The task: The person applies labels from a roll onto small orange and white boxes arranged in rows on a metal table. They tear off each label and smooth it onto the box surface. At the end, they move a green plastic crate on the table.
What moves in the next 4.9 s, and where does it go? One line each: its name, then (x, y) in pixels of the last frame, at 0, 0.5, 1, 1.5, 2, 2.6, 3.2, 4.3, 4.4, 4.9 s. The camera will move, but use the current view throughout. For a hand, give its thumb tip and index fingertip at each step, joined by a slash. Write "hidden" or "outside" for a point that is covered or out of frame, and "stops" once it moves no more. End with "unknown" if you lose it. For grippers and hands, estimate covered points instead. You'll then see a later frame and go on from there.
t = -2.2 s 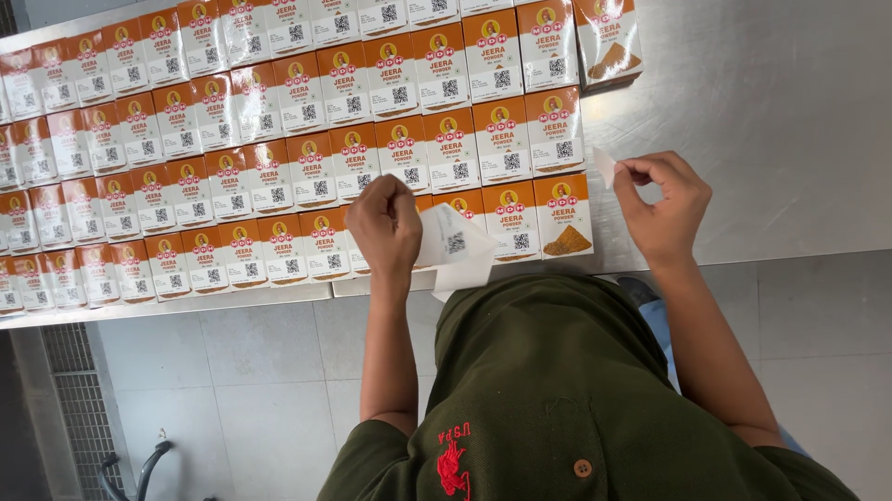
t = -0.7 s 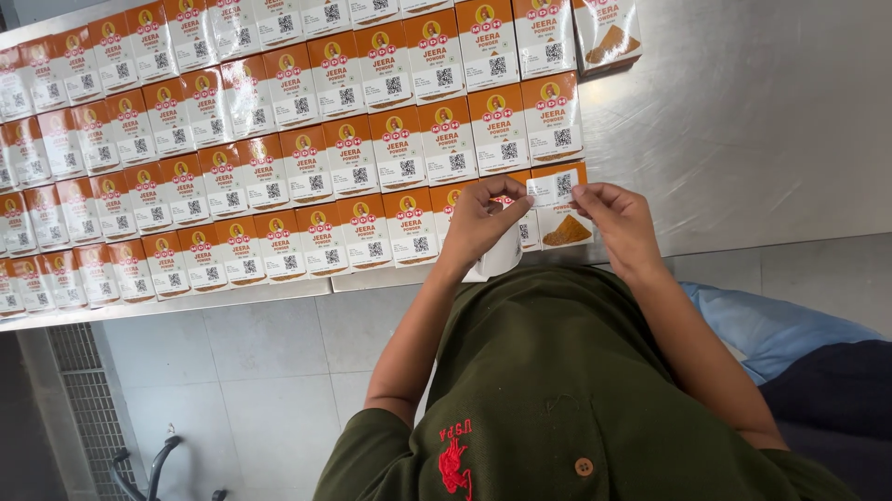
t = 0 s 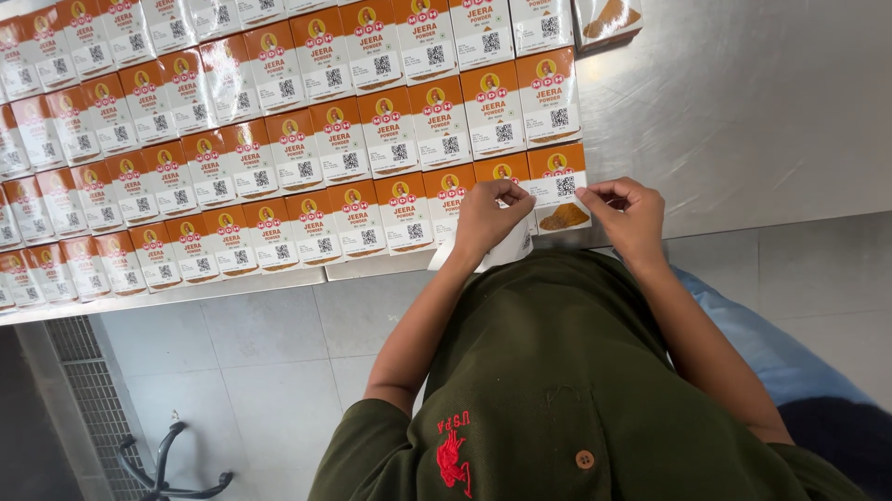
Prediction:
white label backing strip: (505, 248) (508, 244) (506, 248) (509, 250) (508, 252) (509, 252) (508, 253) (514, 243) (509, 242) (505, 225)
white QR code label: (556, 188) (559, 191) (558, 196) (557, 196) (556, 197) (556, 198) (561, 199) (563, 196) (560, 206) (560, 206)
left hand: (530, 200)/(524, 200) (534, 201)/(527, 202) (534, 207)/(525, 205) (534, 207)/(526, 207) (536, 209)/(525, 211) (536, 211)/(521, 214) (539, 208)/(514, 215) (538, 188)/(525, 195) (531, 175)/(523, 187) (505, 137)/(504, 155)
right hand: (582, 192)/(586, 191) (583, 193)/(589, 192) (580, 198)/(587, 196) (580, 198)/(586, 197) (578, 199)/(586, 199) (576, 200)/(594, 208) (543, 196)/(588, 176) (583, 197)/(633, 182) (593, 194)/(639, 182) (524, 249)/(545, 207)

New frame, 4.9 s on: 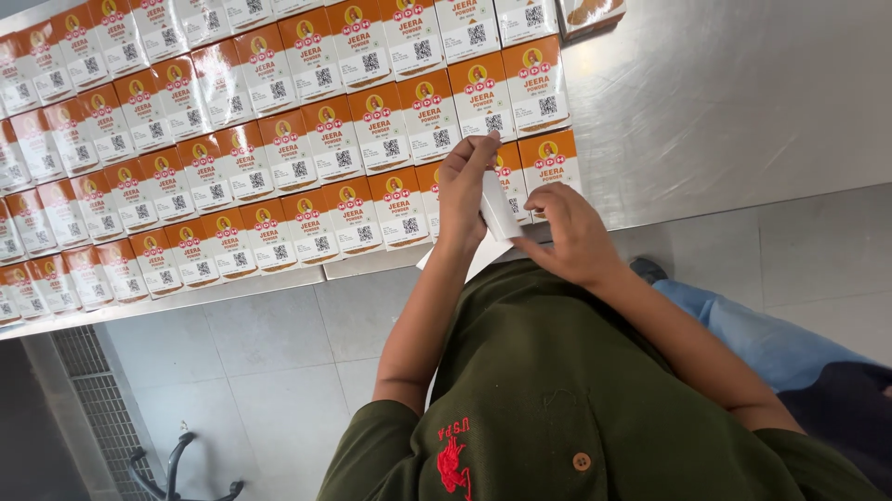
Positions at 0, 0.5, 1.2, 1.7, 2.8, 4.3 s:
white label backing strip: (496, 223) (502, 220) (503, 243) (504, 247) (504, 240) (477, 223)
white QR code label: hidden (509, 173) (517, 174) (516, 175) (525, 190) (617, 108)
left hand: (493, 136)/(492, 153) (491, 188)/(493, 187) (508, 203)/(506, 192) (509, 207)/(509, 195) (514, 210)/(512, 195) (454, 195)/(451, 179)
right hand: (516, 246)/(534, 203) (554, 175)/(546, 170) (512, 207)/(512, 193) (519, 210)/(519, 198) (543, 178)/(546, 173) (627, 118)/(631, 123)

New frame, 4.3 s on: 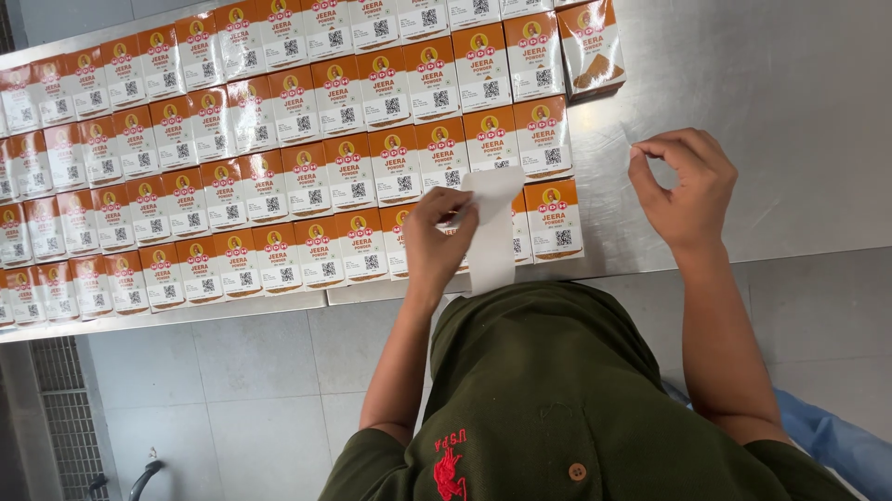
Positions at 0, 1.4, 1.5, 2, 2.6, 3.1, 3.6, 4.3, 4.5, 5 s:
white label backing strip: (492, 237) (508, 251) (506, 250) (492, 226) (484, 222) (479, 180) (480, 143) (513, 142) (518, 143) (537, 143)
white QR code label: (627, 139) (572, 151) (585, 134) (577, 100) (582, 87) (566, 24) outside outside stops
left hand: (473, 208)/(470, 194) (558, 154)/(564, 152) (555, 147)/(559, 145) (550, 113)/(546, 115) (549, 101)/(545, 100) (532, 42)/(525, 43) (526, 1)/(520, 8) stops
right hand: (635, 148)/(639, 153) (578, 164)/(584, 159) (575, 160)/(581, 155) (622, 107)/(606, 101) (612, 102)/(606, 100) (600, 31)/(599, 34) outside outside stops

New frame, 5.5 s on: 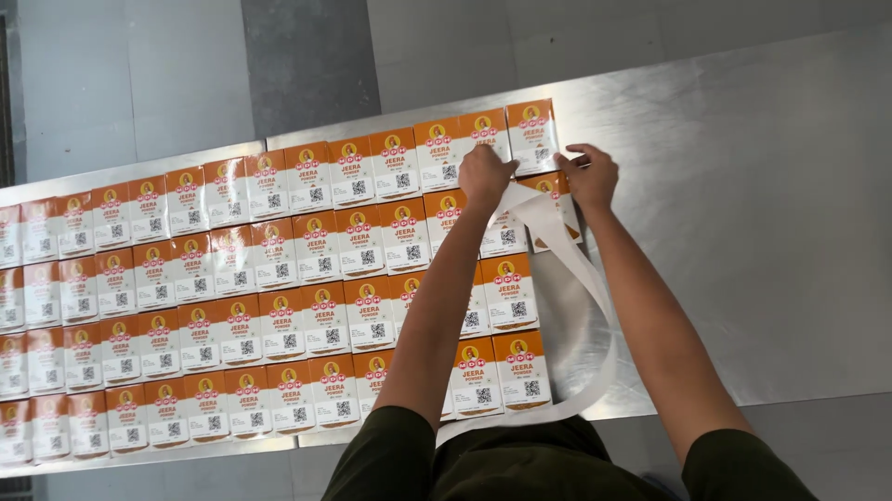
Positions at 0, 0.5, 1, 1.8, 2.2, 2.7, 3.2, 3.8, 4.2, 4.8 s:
white label backing strip: (585, 276) (574, 306) (573, 352) (687, 458) (672, 475) (670, 497) outside outside (589, 497) outside
white QR code label: (537, 154) (530, 180) stops
white QR code label: hidden hidden (490, 337) (552, 368) (551, 370) (557, 377) (535, 385) (538, 387) (546, 399) (575, 396)
left hand: (518, 164)/(494, 164) (478, 216)/(469, 222) (488, 312)/(477, 287) (500, 364)/(506, 351) (503, 375)/(507, 355) (519, 386)/(501, 371) (530, 402)/(513, 401) (533, 411)/(521, 417) (526, 405)/(513, 407) (497, 427)/(484, 435)
right hand: (556, 156)/(567, 154) (576, 179)/(582, 189) (551, 288)/(555, 273) (565, 379)/(581, 368) (568, 378)/(584, 369) (539, 408)/(542, 394) (543, 412)/(543, 403) (547, 407)/(547, 402) (566, 394)/(568, 392) (601, 380)/(605, 378)

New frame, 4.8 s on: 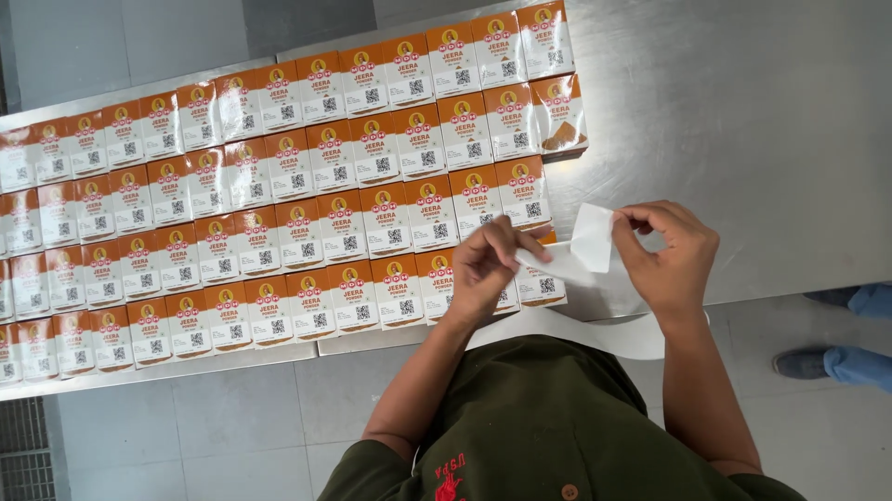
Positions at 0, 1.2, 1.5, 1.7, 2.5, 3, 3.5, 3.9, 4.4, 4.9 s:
white label backing strip: (599, 331) (569, 324) (562, 320) (563, 321) (573, 325) (573, 235) (561, 233) (560, 237) stops
white QR code label: (592, 237) (562, 211) (567, 199) (560, 206) (556, 189) (549, 157) (542, 147) stops
left hand: (518, 264)/(508, 265) (551, 217)/(546, 222) (544, 210)/(536, 212) (543, 212)/(536, 211) (531, 198)/(521, 203) (528, 165)/(520, 172) (522, 156)/(515, 163) (521, 159)/(515, 165) (527, 158)/(511, 167) (526, 164)/(511, 173)
right hand: (618, 216)/(622, 213) (565, 233)/(575, 225) (601, 200)/(593, 203) (597, 206)/(585, 210) (583, 190)/(585, 191) (574, 154)/(577, 158) (564, 145)/(567, 148) (561, 146)/(566, 148) (565, 144)/(570, 146) (562, 150)/(570, 155)

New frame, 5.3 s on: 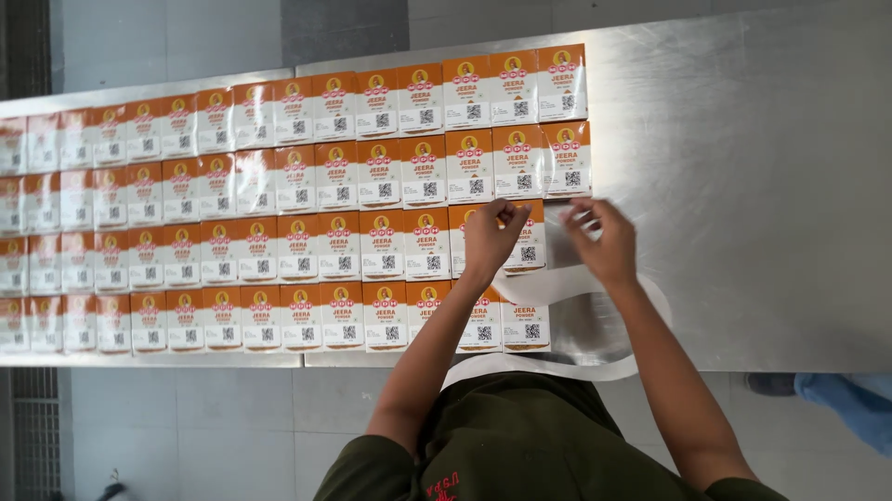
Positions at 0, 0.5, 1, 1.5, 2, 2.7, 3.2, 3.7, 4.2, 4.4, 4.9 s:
white label backing strip: (571, 283) (449, 388) (364, 483) outside outside outside outside outside outside outside outside
left hand: (529, 208)/(516, 221) (410, 313)/(417, 331) (272, 475)/(289, 492) outside outside/(268, 468) outside outside outside outside outside outside
right hand: (561, 216)/(573, 204) (460, 421)/(449, 360) (423, 460)/(413, 436) outside outside (19, 488)/(42, 444) outside outside outside outside outside

